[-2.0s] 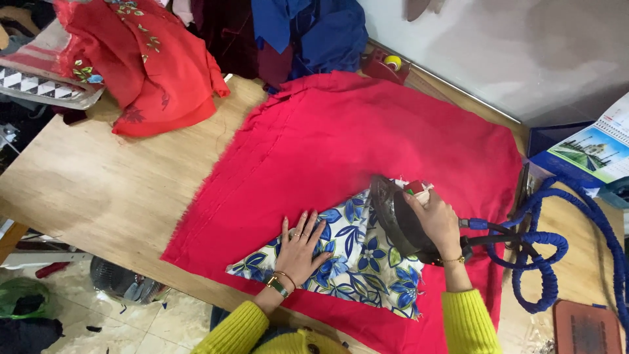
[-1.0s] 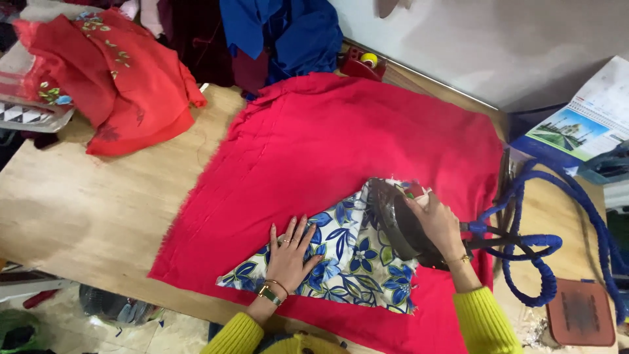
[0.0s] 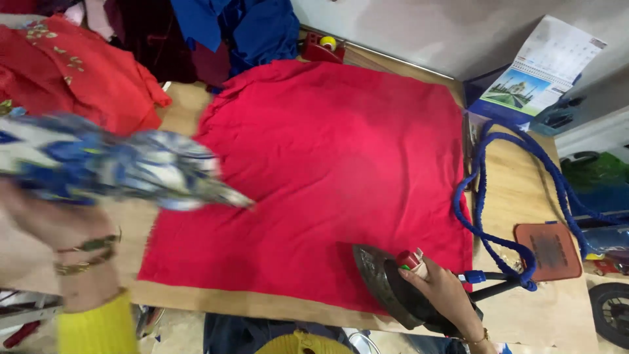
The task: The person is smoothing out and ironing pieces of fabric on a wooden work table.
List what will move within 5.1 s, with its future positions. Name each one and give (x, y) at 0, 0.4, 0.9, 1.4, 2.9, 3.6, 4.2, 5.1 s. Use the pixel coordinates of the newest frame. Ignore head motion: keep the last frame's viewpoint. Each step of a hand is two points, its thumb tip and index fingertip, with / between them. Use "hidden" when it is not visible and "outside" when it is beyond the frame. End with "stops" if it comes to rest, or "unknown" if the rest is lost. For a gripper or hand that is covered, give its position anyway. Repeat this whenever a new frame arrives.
steam iron with blue hose: (403, 288) (357, 271) (291, 247) (291, 250) (358, 269) (354, 260) (326, 263) (371, 264)
blue and white floral fabric: (103, 162) (44, 204) stops
left hand: (13, 172)/(24, 143) (165, 223)/(147, 200) (219, 232)/(214, 208) (217, 233)/(211, 209) (211, 237)/(202, 209) (181, 256)/(162, 234) (153, 265)/(140, 247) (205, 234)/(191, 211)
right hand: (402, 273)/(412, 266) (352, 263)/(366, 237) (279, 251)/(293, 223) (278, 253)/(293, 227) (352, 284)/(358, 256) (349, 262)/(359, 230) (324, 270)/(328, 234) (369, 257)/(379, 228)

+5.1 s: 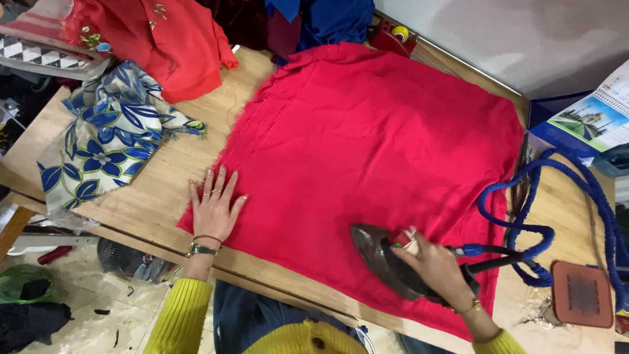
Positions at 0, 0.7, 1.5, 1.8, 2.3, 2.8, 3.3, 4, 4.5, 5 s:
steam iron with blue hose: (397, 264) (291, 230) (255, 232) (255, 233) (255, 231) (258, 228) (279, 224) (322, 237) (359, 265) (314, 222)
left hand: (244, 198)/(235, 173) (202, 225)/(181, 202) (194, 220)/(179, 200) (200, 226)/(180, 201) (201, 228)/(181, 201) (202, 229)/(179, 200) (201, 229)/(180, 200) (199, 229)/(179, 201) (252, 210)/(237, 184) (251, 224)/(224, 201)
right hand: (396, 256)/(412, 230) (279, 226)/(295, 197) (243, 237)/(256, 207) (242, 237)/(257, 207) (243, 237)/(258, 210) (243, 230)/(261, 206) (264, 219)/(283, 199) (311, 237)/(328, 213) (356, 260)/(370, 228) (302, 215)/(319, 191)

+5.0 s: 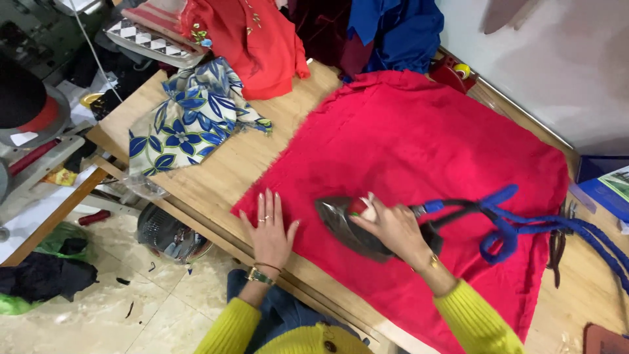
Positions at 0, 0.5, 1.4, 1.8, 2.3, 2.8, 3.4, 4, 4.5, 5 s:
steam iron with blue hose: (362, 228) (327, 204) (327, 200) (330, 198) (347, 183) (365, 174) (382, 165) (433, 236) outside outside
large crimson fabric: (409, 202) (410, 198) (411, 191) (414, 188) (414, 186) (413, 188) (411, 189) (408, 190) (409, 197) (395, 195)
left hand: (298, 220)/(278, 194) (301, 225)/(271, 197) (298, 225)/(275, 199) (301, 226)/(271, 198) (301, 226)/(270, 197) (300, 227)/(270, 198) (299, 227)/(269, 197) (296, 224)/(267, 196) (266, 187)/(258, 186) (285, 193)/(269, 174)
right hand: (353, 219)/(370, 200) (316, 196)/(332, 179) (315, 196)/(324, 176) (319, 192)/(330, 170) (336, 173)/(353, 162) (354, 157)/(373, 152) (374, 140)/(392, 143) (434, 217)/(441, 208) outside outside

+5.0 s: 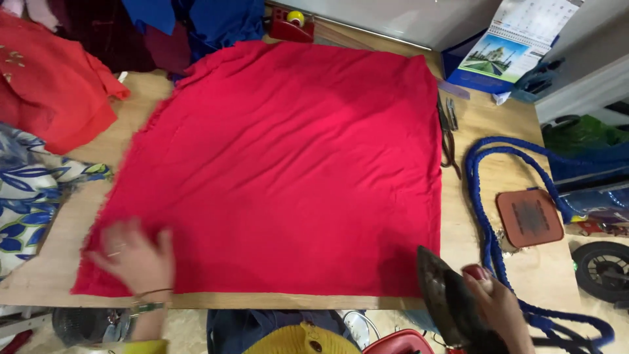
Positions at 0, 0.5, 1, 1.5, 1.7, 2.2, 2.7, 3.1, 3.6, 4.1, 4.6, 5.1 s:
steam iron with blue hose: (457, 303) (401, 250) (398, 242) (397, 243) (397, 243) (402, 223) (407, 202) (411, 194) stops
large crimson fabric: (287, 175) (281, 176) (284, 167) (290, 164) (293, 164) (292, 161) (290, 162) (288, 164) (283, 171) (281, 177) (281, 174) (286, 175)
left hand: (167, 233)/(136, 224) (353, 297)/(361, 276) (378, 310)/(390, 293) (379, 330)/(407, 308) (378, 332)/(409, 308) (373, 333)/(406, 307) (373, 334)/(405, 307) (372, 335)/(405, 308) (381, 337)/(411, 308) (393, 311)/(407, 280) (405, 342)/(419, 325) (406, 340)/(410, 329)
right hand: (466, 278)/(471, 284) (397, 238)/(410, 231) (394, 235)/(410, 215) (394, 236)/(413, 218) (395, 236)/(414, 218) (400, 209)/(418, 205) (406, 180)/(423, 191) (409, 170)/(426, 180) (411, 170)/(428, 175) (409, 171)/(427, 175) (408, 169)/(427, 177) (407, 170)/(426, 172)

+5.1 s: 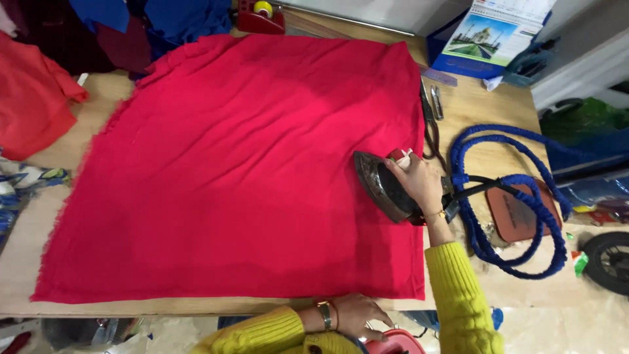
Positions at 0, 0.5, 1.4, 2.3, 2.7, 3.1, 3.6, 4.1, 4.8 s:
steam iron with blue hose: (391, 187) (391, 190) (392, 189) (391, 191) (386, 206) (381, 243) (377, 249) (386, 287) (341, 259)
left hand: (385, 340)/(392, 328) (354, 335)/(369, 307) (333, 204)/(339, 188) (369, 146)/(368, 145) (360, 151)/(370, 143) (361, 151)/(371, 141) (361, 190)/(368, 171) (311, 225)/(310, 198) (203, 253)/(186, 229)
right hand: (385, 162)/(406, 164) (387, 163)/(409, 162) (386, 163)/(403, 165) (382, 171)/(397, 167) (381, 197)/(394, 188) (371, 252)/(382, 228) (368, 257)/(381, 235) (382, 301)/(385, 265) (330, 271)/(339, 242)

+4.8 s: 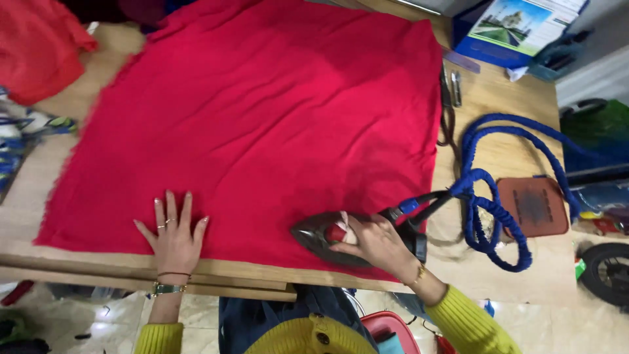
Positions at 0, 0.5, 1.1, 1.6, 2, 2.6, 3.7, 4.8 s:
steam iron with blue hose: (344, 239) (297, 236) (307, 235) (345, 244) (376, 243) (377, 242) (378, 241) (388, 230)
left hand: (206, 220)/(191, 194) (186, 220)/(170, 197) (183, 218)/(168, 196) (184, 218)/(168, 196) (182, 222)/(165, 198) (258, 214)/(246, 188) (300, 218)/(296, 190) (299, 219)/(296, 191)
right hand: (332, 249)/(343, 221) (283, 249)/(298, 218) (292, 247)/(309, 214) (336, 255)/(346, 224) (368, 252)/(382, 225) (371, 255)/(387, 233) (368, 256)/(387, 236) (380, 234)/(401, 221)

